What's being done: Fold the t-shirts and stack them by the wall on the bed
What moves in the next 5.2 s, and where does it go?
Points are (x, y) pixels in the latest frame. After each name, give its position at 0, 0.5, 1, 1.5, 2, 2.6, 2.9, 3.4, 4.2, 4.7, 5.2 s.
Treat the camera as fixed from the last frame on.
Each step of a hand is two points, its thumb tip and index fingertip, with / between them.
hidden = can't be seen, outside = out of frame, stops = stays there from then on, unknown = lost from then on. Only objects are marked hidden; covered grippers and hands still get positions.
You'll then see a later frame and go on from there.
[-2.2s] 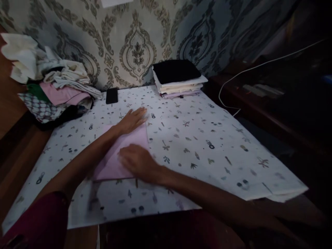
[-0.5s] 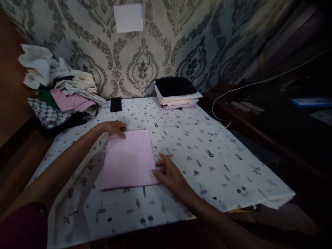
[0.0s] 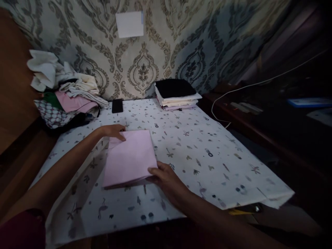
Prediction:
folded pink t-shirt: (130, 156) (139, 154) (141, 154) (128, 161) (129, 162) (186, 142) (198, 101) (180, 86) stops
left hand: (125, 140)/(124, 136) (124, 142)/(124, 142) (124, 137)/(123, 132) (115, 143)/(111, 135) (116, 166)/(114, 154) (155, 137)/(152, 134) (174, 94)/(169, 93) (163, 73)/(161, 75) unknown
right hand: (147, 168)/(145, 166) (149, 167)/(149, 159) (148, 170)/(150, 159) (124, 157)/(120, 149) (124, 144)/(123, 143) (200, 117)/(194, 122) (215, 87)/(206, 93) (187, 75)/(187, 77) (189, 80)/(187, 82) (177, 80)/(175, 78) (174, 83)/(173, 80)

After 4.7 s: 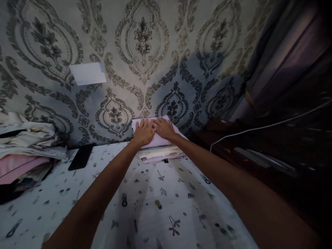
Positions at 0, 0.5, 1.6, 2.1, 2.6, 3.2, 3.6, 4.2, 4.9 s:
white t-shirt with black logo: (6, 118) (6, 118) outside outside outside outside outside (88, 248) (104, 218)
left hand: (154, 128)/(152, 120) (148, 164)/(148, 144) outside unknown

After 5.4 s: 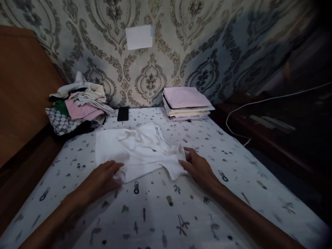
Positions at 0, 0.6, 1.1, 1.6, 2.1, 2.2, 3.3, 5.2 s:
white t-shirt with black logo: (139, 151) (139, 177) (136, 177) (137, 168) (139, 167) (140, 165) (146, 159) (138, 167)
left hand: (117, 176)/(122, 167) (84, 185)/(92, 180) (99, 142)/(100, 140) (96, 133)/(97, 131) (113, 126)/(113, 125) (129, 119)/(128, 120) (151, 134)/(152, 127) (97, 218)/(102, 216)
right hand: (180, 159)/(181, 148) (185, 186)/(178, 178) (156, 148)/(157, 151) (149, 113)/(150, 113) (156, 132)/(158, 129) (157, 132)/(158, 130) (155, 131)/(152, 129) (197, 238)/(188, 232)

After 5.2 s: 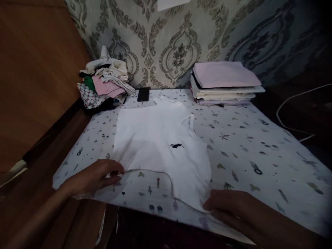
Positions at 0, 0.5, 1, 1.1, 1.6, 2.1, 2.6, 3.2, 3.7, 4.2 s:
white t-shirt with black logo: (158, 142) (156, 141) (157, 141) (157, 140) (148, 143) (147, 143) (149, 142) (158, 141) (158, 136) (163, 142)
left hand: (120, 174)/(123, 175) (119, 136)/(115, 139) (119, 134)/(116, 135) (120, 130)/(116, 133) (123, 128)/(120, 131) (117, 140)/(116, 135) (110, 161)/(106, 150) (137, 140)/(137, 129) (171, 148)/(176, 142) (190, 125)/(196, 127)
right hand: (215, 211)/(205, 205) (183, 193)/(177, 184) (185, 193)/(186, 198) (182, 182)/(182, 186) (121, 110)/(122, 109) (124, 104)/(121, 104) (130, 108)/(124, 104) (184, 142)/(179, 134) (204, 144)/(205, 145) (208, 144)/(205, 137)

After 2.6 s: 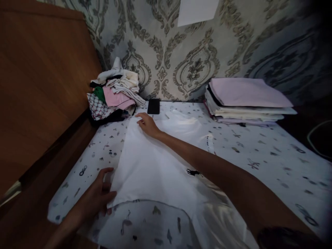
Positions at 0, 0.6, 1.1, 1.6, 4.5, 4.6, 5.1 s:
white t-shirt with black logo: (163, 166) (173, 166) (175, 160) (180, 168) (173, 151) (173, 149) (173, 153)
left hand: (118, 190)/(112, 171) (148, 161)/(147, 147) (196, 181)/(199, 171) (212, 149)/(217, 151) (132, 155)/(128, 148) (131, 153)/(127, 148) (130, 155)/(122, 146)
right hand: (140, 122)/(134, 117) (206, 170)/(198, 158) (233, 176)/(233, 176) (242, 179)/(235, 168) (238, 185)/(240, 190) (239, 187)/(242, 192) (243, 190)/(243, 188)

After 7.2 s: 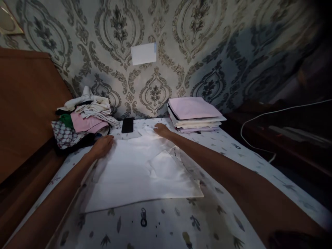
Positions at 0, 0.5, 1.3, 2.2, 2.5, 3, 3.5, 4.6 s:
white t-shirt with black logo: (143, 169) (140, 170) (136, 175) (144, 175) (142, 176) (143, 173) (145, 175) (143, 176)
left hand: (113, 141)/(114, 140) (110, 142)/(110, 143) (101, 155)/(104, 154) (154, 160)/(158, 161) (157, 167)/(160, 164) (158, 150)/(152, 153) (159, 148)/(153, 152) (146, 150)/(151, 148)
right hand: (152, 129)/(153, 128) (149, 125)/(152, 123) (169, 159)/(164, 159) (175, 144)/(173, 143) (177, 143)/(173, 142) (171, 147)/(165, 144) (161, 156)/(155, 156) (169, 154)/(167, 156)

